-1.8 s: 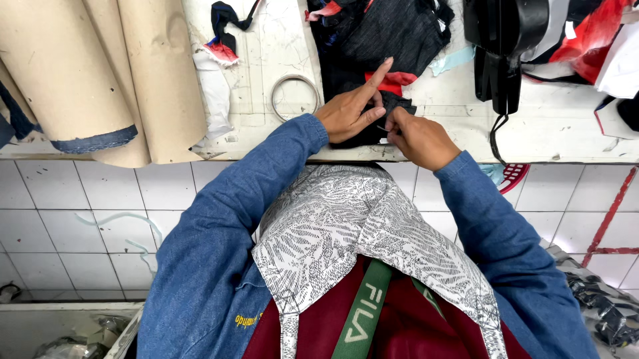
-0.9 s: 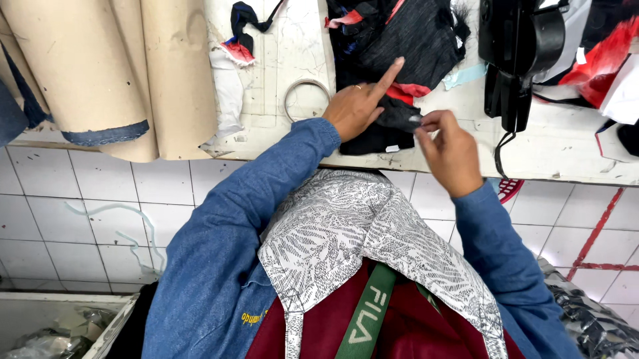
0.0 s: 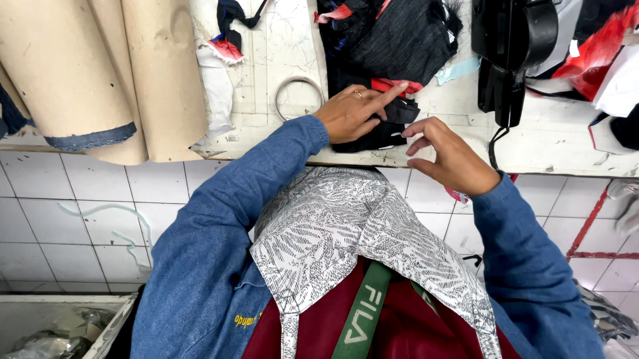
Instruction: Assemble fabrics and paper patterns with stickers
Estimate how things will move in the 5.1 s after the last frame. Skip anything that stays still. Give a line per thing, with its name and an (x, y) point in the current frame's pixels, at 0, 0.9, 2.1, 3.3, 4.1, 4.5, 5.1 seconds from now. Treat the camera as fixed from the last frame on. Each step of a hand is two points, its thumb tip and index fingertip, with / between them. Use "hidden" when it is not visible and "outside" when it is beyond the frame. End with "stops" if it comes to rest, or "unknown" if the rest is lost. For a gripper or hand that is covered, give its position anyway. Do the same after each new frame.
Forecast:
left hand: (377, 119)/(401, 86) (374, 160)/(393, 84) (374, 111)/(402, 82) (387, 99)/(409, 88) (382, 121)/(403, 91) (375, 140)/(397, 104) (374, 137)/(397, 90)
right hand: (411, 163)/(407, 136) (367, 145)/(371, 145) (406, 166)/(407, 151) (387, 147)/(385, 140) (416, 201)/(401, 184) (398, 153)/(397, 137) (408, 170)/(401, 150)

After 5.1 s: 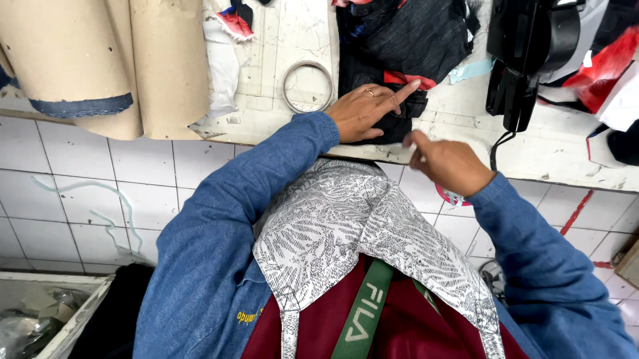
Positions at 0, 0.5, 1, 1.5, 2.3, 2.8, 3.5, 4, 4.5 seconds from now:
left hand: (382, 132)/(413, 86) (382, 132)/(410, 87) (381, 129)/(389, 61) (398, 89)/(419, 73) (391, 124)/(418, 115) (384, 113)/(417, 80) (377, 127)/(405, 77) (392, 109)/(419, 69) (390, 94)/(415, 60)
right hand: (415, 168)/(410, 147) (392, 130)/(392, 127) (368, 143)/(371, 126) (406, 146)/(416, 130) (405, 184)/(406, 166) (396, 137)/(395, 116) (416, 114)/(413, 111) (404, 143)/(408, 122) (411, 145)/(407, 131)

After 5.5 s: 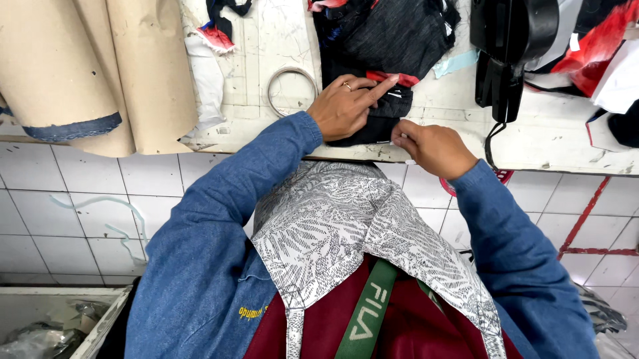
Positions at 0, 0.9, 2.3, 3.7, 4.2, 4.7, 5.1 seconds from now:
left hand: (373, 107)/(392, 83) (374, 112)/(382, 68) (372, 92)/(387, 57) (419, 13)/outside (407, 94)/(437, 72) (371, 133)/(399, 119) (363, 133)/(388, 118)
right hand: (398, 141)/(399, 137) (396, 137)/(408, 131) (419, 130)/(422, 117) (413, 144)/(411, 133) (398, 140)/(398, 130) (385, 142)/(391, 144) (405, 152)/(411, 141)

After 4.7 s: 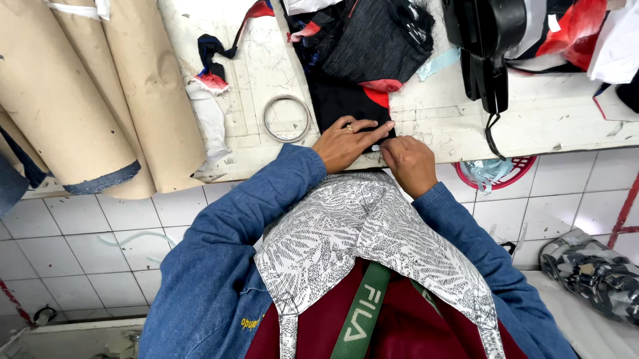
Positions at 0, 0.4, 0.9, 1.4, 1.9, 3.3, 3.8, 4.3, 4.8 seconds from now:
left hand: (365, 141)/(388, 125) (356, 143)/(377, 125) (348, 144)/(364, 123) (358, 143)/(368, 97) (378, 134)/(380, 82) (371, 134)/(395, 114) (370, 133)/(394, 112) (361, 130)/(377, 101) (362, 144)/(362, 99)
right hand: (382, 148)/(387, 149) (400, 155)/(404, 144) (386, 140)/(396, 121) (398, 115)/(393, 111) (381, 151)/(387, 144) (388, 150)/(390, 141) (378, 150)/(377, 146) (392, 157)/(395, 152) (388, 142)/(396, 137)

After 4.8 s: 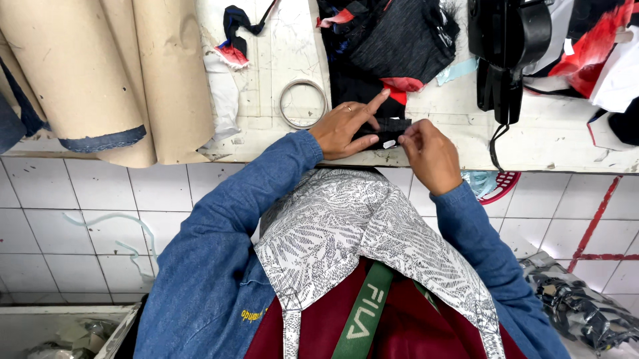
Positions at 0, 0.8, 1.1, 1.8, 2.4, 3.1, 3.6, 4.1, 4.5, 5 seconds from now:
left hand: (378, 139)/(385, 93) (395, 132)/(419, 125) (392, 129)/(418, 120) (392, 130)/(401, 77) (387, 121)/(406, 81) (384, 114)/(410, 103) (393, 127)/(418, 113) (381, 117)/(412, 97) (396, 140)/(410, 89) (400, 110)/(422, 94)
right hand: (401, 140)/(409, 137) (395, 149)/(398, 145) (394, 158)/(398, 154) (400, 135)/(412, 128) (421, 140)/(426, 132) (442, 144)/(449, 130) (394, 152)/(396, 148) (395, 148)/(402, 146) (377, 154)/(386, 143) (400, 149)/(400, 141)

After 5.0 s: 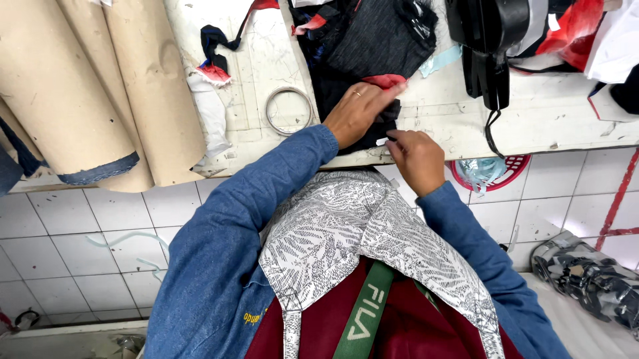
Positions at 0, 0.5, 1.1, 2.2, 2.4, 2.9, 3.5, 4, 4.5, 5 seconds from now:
left hand: (383, 105)/(402, 86) (380, 116)/(407, 99) (357, 117)/(382, 88) (376, 117)/(403, 98) (375, 119)/(400, 99) (371, 119)/(396, 98) (370, 118)/(398, 98) (369, 137)/(398, 97) (369, 131)/(395, 92) (369, 127)/(391, 86)
right hand: (389, 143)/(389, 135) (394, 181)/(397, 177) (375, 147)/(384, 139) (394, 154)/(395, 148) (384, 145)/(386, 137) (378, 143)/(375, 140) (408, 157)/(408, 145) (390, 143)/(394, 141) (395, 130)/(407, 123) (394, 143)/(401, 126)

